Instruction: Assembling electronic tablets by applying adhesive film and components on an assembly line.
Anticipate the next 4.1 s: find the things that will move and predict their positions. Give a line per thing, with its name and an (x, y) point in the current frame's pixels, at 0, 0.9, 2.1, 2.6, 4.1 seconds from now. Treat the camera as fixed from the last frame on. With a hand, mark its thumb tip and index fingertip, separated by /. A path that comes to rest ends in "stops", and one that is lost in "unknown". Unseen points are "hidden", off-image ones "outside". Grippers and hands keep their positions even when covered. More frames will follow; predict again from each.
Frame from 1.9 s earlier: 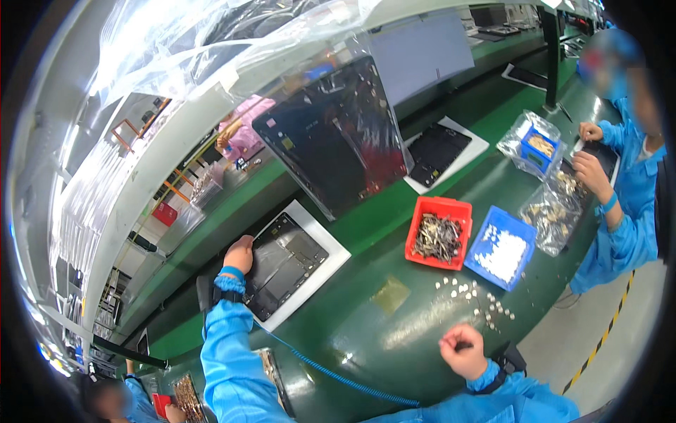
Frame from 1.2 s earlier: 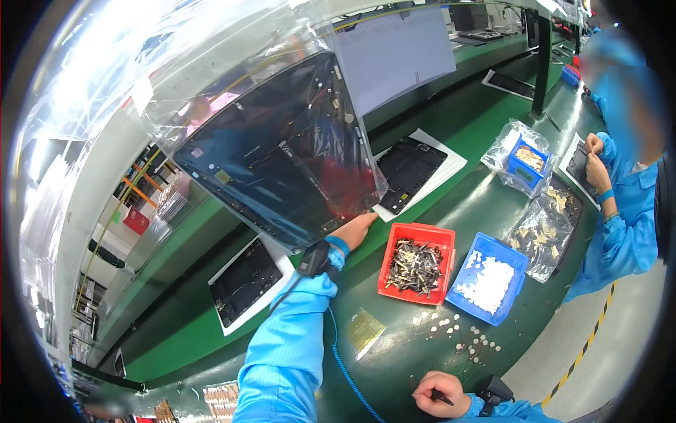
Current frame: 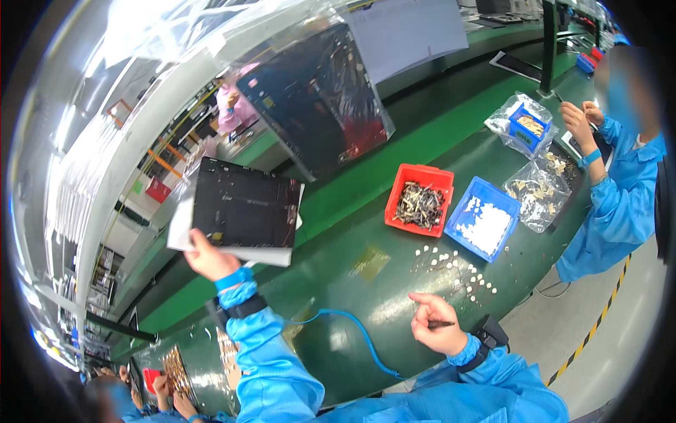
black tablet housing on white foam sheet: (245, 206) (353, 369) (327, 363) (336, 361) (338, 344)
black tweezers: (440, 324) (480, 330) (420, 362) (420, 352) (327, 327)
left hand: (192, 229)/(187, 225) (374, 315)/(375, 307) (381, 376)/(378, 372) (378, 373)/(377, 366) (332, 325)/(332, 324)
right hand: (411, 327)/(410, 297) (448, 329)/(457, 321) (395, 369)/(396, 360) (396, 364)/(397, 360) unknown

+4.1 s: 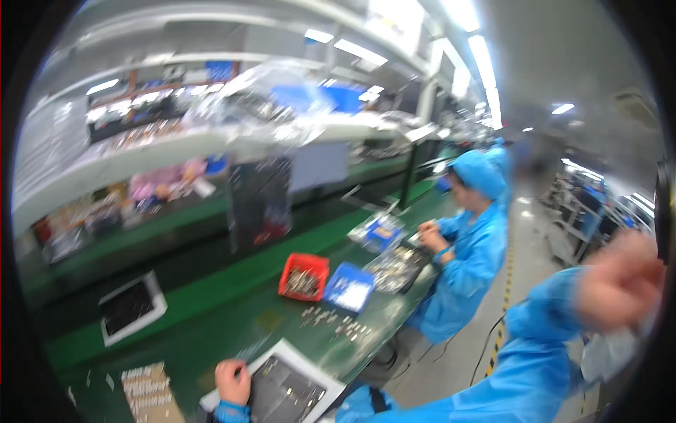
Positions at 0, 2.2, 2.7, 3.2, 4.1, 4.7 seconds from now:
black tablet housing on white foam sheet: (285, 391) (285, 391) (285, 391) (285, 391) (244, 393) (273, 396)
black tweezers: (238, 372) hidden hidden hidden (294, 349) (303, 286)

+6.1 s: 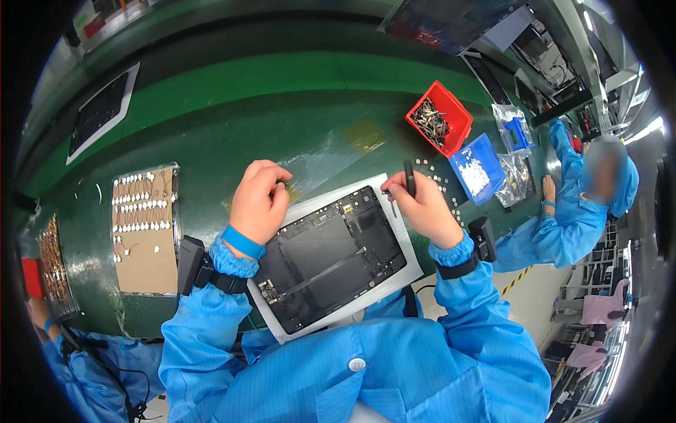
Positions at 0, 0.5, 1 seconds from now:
black tweezers: (410, 180) (381, 178) (373, 184)
right hand: (391, 188)/(387, 189) (370, 185)/(377, 182) (374, 191)/(377, 181)

